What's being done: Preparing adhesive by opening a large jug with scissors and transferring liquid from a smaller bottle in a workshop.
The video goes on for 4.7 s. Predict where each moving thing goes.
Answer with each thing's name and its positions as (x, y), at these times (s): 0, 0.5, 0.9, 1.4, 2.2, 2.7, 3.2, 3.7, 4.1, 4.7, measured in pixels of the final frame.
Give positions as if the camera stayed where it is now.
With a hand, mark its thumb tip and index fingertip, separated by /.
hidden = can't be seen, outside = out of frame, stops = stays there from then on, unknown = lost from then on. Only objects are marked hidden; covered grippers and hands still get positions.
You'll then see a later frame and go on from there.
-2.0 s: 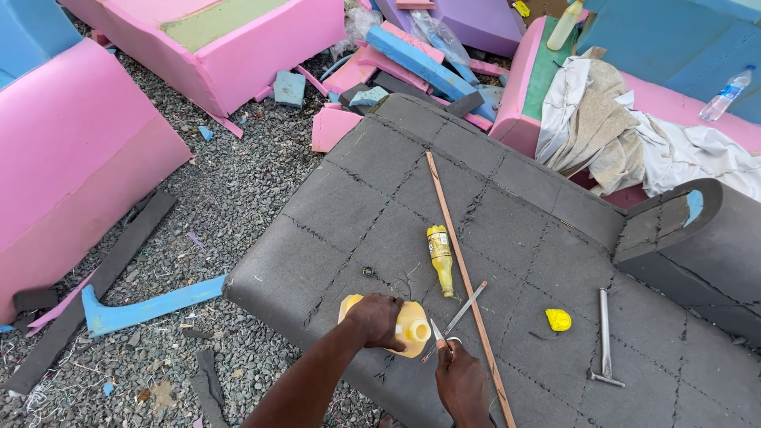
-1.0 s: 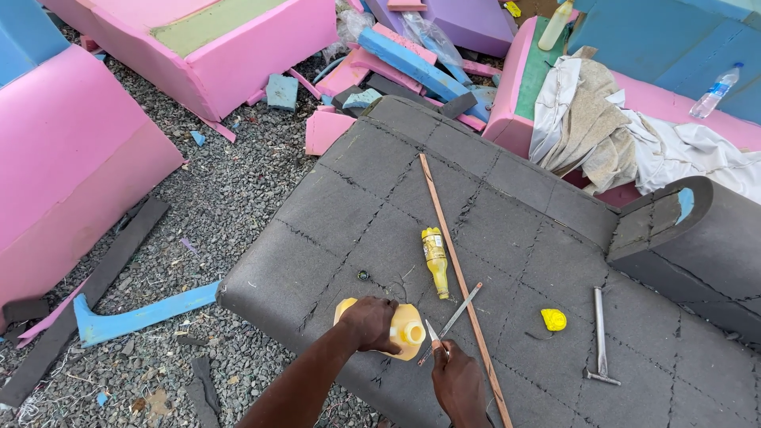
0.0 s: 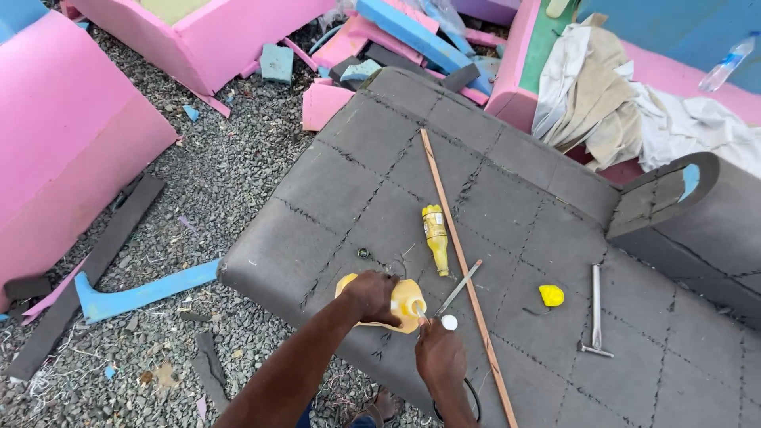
right hand: (423, 320)/(426, 335) (424, 318)/(428, 328) (424, 321)/(426, 328) (420, 307)/(420, 311) (423, 313)/(425, 329) (418, 316)/(420, 327) (422, 314)/(422, 332) (415, 314)/(415, 321) (415, 318)/(415, 324) (415, 310)/(421, 315)

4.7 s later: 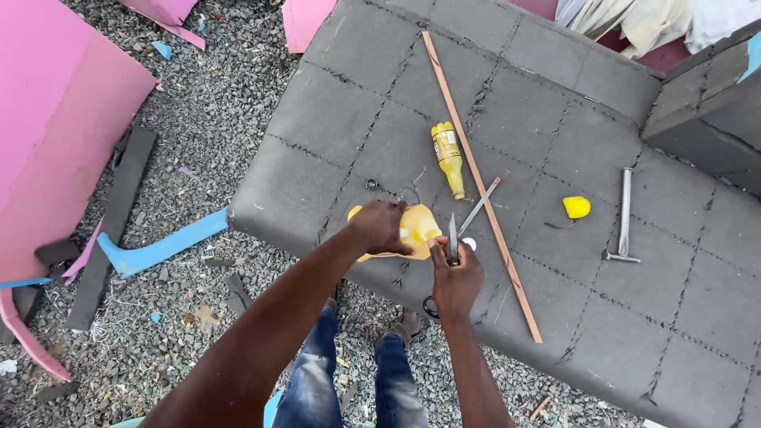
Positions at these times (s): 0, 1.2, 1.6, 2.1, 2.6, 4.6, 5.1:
large yellow plastic jug: (398, 232) (397, 232) (403, 234) (412, 244) (411, 241) (413, 222) (403, 229)
black-handled scissors: (452, 252) (517, 343) (541, 427) outside (502, 415) hidden hidden
small round jug seal: (433, 239) (518, 297) (586, 382) hidden hidden hidden hidden
left hand: (416, 252)/(401, 206) (413, 253)/(402, 206) (413, 249)/(405, 208) (421, 253)/(409, 208) (414, 251)/(407, 206) (429, 242)/(418, 199) (422, 251)/(414, 205)
right hand: (431, 240)/(438, 244) (526, 315)/(524, 308) (587, 403)/(585, 404) outside (525, 423)/(514, 415) unknown

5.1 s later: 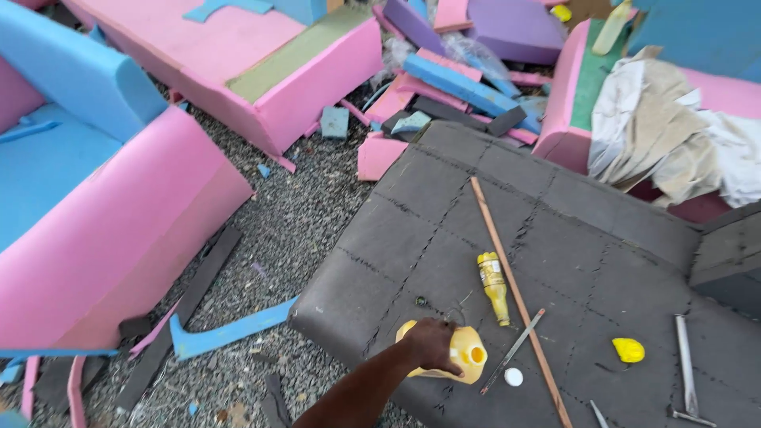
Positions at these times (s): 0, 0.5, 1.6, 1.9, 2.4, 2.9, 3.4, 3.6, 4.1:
large yellow plastic jug: (447, 352) (442, 345) (432, 335) (435, 339) (442, 334) (492, 335) outside outside outside
small yellow bottle: (493, 285) (493, 285) (493, 285) (490, 285) (426, 255) (365, 323) outside outside outside
left hand: (464, 377)/(457, 329) (460, 368)/(447, 328) (415, 301)/(423, 285) (484, 292)/(509, 281) (416, 269)/(421, 243) (368, 354)/(368, 308) outside outside outside

